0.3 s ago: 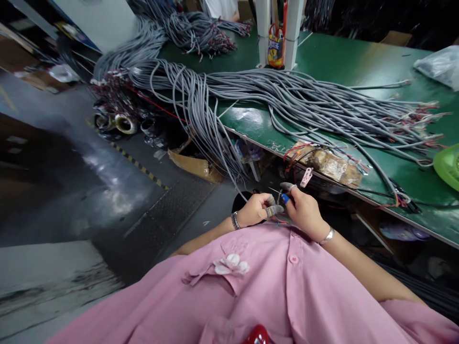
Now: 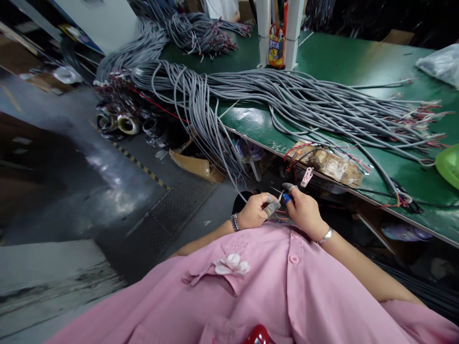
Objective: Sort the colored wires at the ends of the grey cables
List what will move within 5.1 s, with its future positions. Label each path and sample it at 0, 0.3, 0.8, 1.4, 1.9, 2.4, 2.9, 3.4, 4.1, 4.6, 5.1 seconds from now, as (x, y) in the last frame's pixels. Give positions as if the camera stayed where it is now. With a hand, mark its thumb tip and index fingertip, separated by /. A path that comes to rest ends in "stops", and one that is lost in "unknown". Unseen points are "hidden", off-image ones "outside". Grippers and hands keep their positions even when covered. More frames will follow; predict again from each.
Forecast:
grey cable with colored wire ends: (273, 207) (274, 208) (272, 206) (271, 204) (273, 206) (264, 202) (267, 197) (263, 197) (269, 197) (263, 197) (273, 205)
thin black test probe with lead: (283, 193) (283, 194) (283, 195) (284, 194) (285, 193) (289, 190) (284, 185) (293, 184) stops
left hand: (251, 207)/(251, 206) (253, 207)/(249, 205) (249, 203)/(246, 203) (250, 202)/(252, 191) (254, 208)/(257, 198) (241, 204)/(241, 199) (245, 196)/(247, 192) (228, 200)/(230, 198) (247, 197)/(251, 189) (224, 199)/(226, 200) (245, 207)/(248, 208)
right hand: (261, 197)/(259, 190) (261, 197)/(260, 194) (260, 198)/(259, 190) (263, 199)/(259, 192) (262, 199)/(257, 190) (266, 194)/(266, 193) (250, 193)/(250, 192) (258, 189)/(261, 189) (260, 192)/(262, 189) (258, 197)/(265, 194) (262, 192)/(267, 196)

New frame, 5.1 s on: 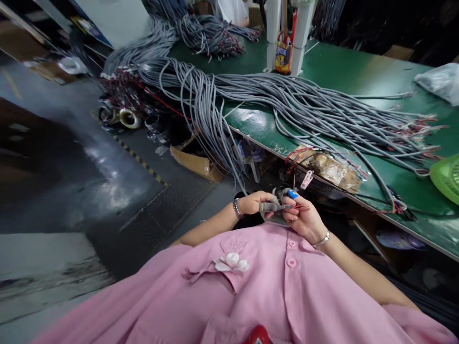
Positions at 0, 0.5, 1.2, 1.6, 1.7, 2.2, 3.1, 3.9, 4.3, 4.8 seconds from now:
grey cable with colored wire ends: (273, 205) (255, 188) (276, 213) (276, 203) (279, 198) (293, 190) (296, 198) (293, 199) (298, 200) (290, 208)
thin black test probe with lead: (294, 188) hidden hidden (334, 195) (324, 198) (317, 177) (325, 180) (319, 177) (322, 174) (324, 181)
left hand: (246, 206)/(248, 208) (225, 187)/(232, 193) (248, 213)/(248, 220) (247, 204)/(250, 204) (251, 200)/(252, 198) (268, 187)/(265, 189) (272, 196)/(268, 199) (267, 197)/(266, 196) (272, 198)/(270, 199) (263, 206)/(262, 206)
right hand: (263, 192)/(267, 197) (251, 202)/(246, 195) (268, 216)/(259, 217) (294, 200)/(293, 204) (291, 200)/(291, 209) (290, 175)/(282, 184) (299, 174)/(283, 185) (290, 173)/(282, 183) (292, 168)/(279, 175) (295, 178)/(280, 186)

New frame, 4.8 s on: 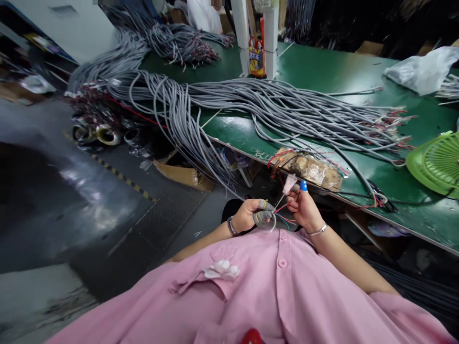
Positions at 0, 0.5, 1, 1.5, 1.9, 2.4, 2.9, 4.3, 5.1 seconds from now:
grey cable with colored wire ends: (271, 214) (262, 213) (258, 204) (249, 204) (251, 208) (251, 227) (256, 219) (247, 211) (259, 211)
thin black test probe with lead: (302, 183) (288, 203) (284, 205) (281, 206) (279, 206) (276, 207) (292, 214) hidden (330, 188)
left hand: (243, 216)/(244, 214) (234, 218)/(237, 213) (234, 210)/(233, 203) (219, 210)/(227, 211) (222, 213)/(225, 215) (221, 235)/(226, 231) (228, 226)/(228, 221) (216, 213)/(222, 213) (231, 215)/(234, 213)
right hand: (274, 182)/(262, 191) (251, 214)/(251, 213) (244, 218)/(247, 219) (241, 211)/(238, 197) (234, 216)/(224, 205) (239, 218)/(249, 227) (250, 222)/(251, 229) (236, 220)/(227, 207) (283, 188)/(282, 199)

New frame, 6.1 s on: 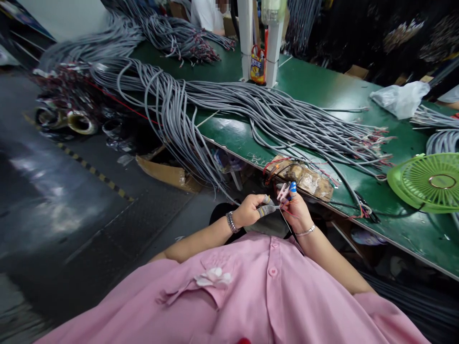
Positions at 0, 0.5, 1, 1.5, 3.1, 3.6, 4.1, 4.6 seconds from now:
grey cable with colored wire ends: (275, 207) (271, 205) (271, 210) (261, 226) hidden hidden hidden hidden
bunch of grey cables: hidden hidden hidden hidden hidden hidden (254, 120) (267, 135)
thin black test probe with lead: (293, 185) (293, 185) (297, 187) (290, 202) (345, 171) (346, 172) (350, 174) (354, 181)
left hand: (249, 209)/(246, 210) (246, 207)/(243, 208) (245, 213)/(242, 213) (233, 232)/(233, 228) (228, 129)/(234, 119) (224, 117)/(224, 106) (217, 129)/(216, 126) (230, 137)/(227, 132)
right hand: (263, 181)/(256, 190) (263, 182)/(258, 194) (269, 183)/(258, 195) (264, 200)/(259, 213) (313, 181)/(305, 180) (310, 183)/(304, 184) (311, 183)/(305, 184) (311, 184)/(307, 189)

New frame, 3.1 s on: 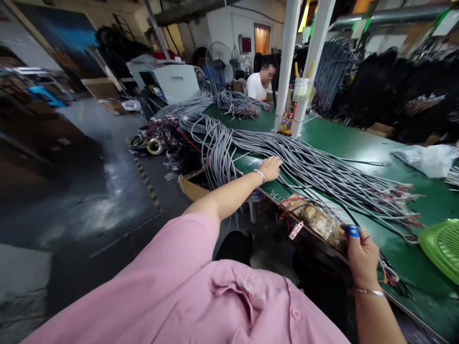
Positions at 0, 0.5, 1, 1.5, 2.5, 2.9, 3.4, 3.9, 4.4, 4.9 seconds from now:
bunch of grey cables: hidden hidden (271, 165) (281, 179) (343, 217) (323, 125) (77, 129) (245, 237) (252, 263) (233, 241)
thin black test probe with lead: (356, 225) (357, 226) (361, 229) (366, 238) (382, 254) (378, 246) (351, 226) (343, 230) (303, 242) (305, 245)
left hand: (249, 170)/(255, 162) (247, 160)/(249, 152) (240, 168)/(240, 166) (249, 176)/(248, 172) (297, 209)/(299, 207) (314, 104)/(309, 122) outside/(40, 92) (229, 240)/(234, 251) (235, 263)/(230, 269) (218, 237)/(226, 241)
right hand: (323, 229)/(317, 227) (320, 230)/(316, 231) (321, 230)/(316, 232) (321, 232)/(318, 237) (335, 239)/(339, 253) (332, 238)/(331, 248) (323, 235)/(320, 237) (315, 237)/(312, 236) (258, 235)/(259, 239) (261, 245)/(262, 245)

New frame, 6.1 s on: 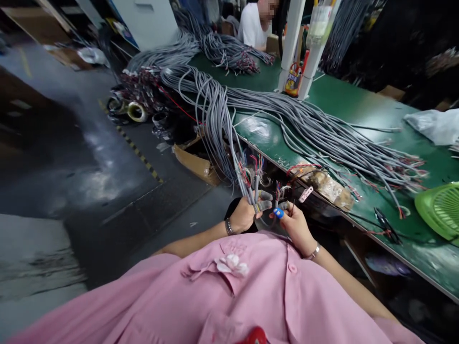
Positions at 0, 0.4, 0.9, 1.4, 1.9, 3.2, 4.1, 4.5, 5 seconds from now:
bunch of grey cables: (253, 199) (253, 200) (246, 199) (253, 205) (257, 222) (255, 201) (254, 203) (249, 198) (249, 198)
thin black test probe with lead: (292, 207) (284, 199) (278, 193) (293, 201) (291, 198) (298, 207) (289, 203) (285, 200) hidden
left hand: (244, 202)/(243, 196) (242, 201)/(242, 198) (234, 197)/(232, 203) (242, 206)/(241, 204) (246, 230)/(246, 226) (247, 200)/(242, 203) (245, 203)/(241, 206) (239, 195)/(236, 203) (239, 199)/(237, 199)
right hand: (249, 208)/(252, 210) (240, 202)/(246, 205) (237, 201)/(242, 195) (249, 202)/(253, 200) (249, 196)/(250, 197) (256, 201)/(256, 200) (248, 198)/(250, 202) (246, 199)/(248, 200) (237, 214)/(229, 210)

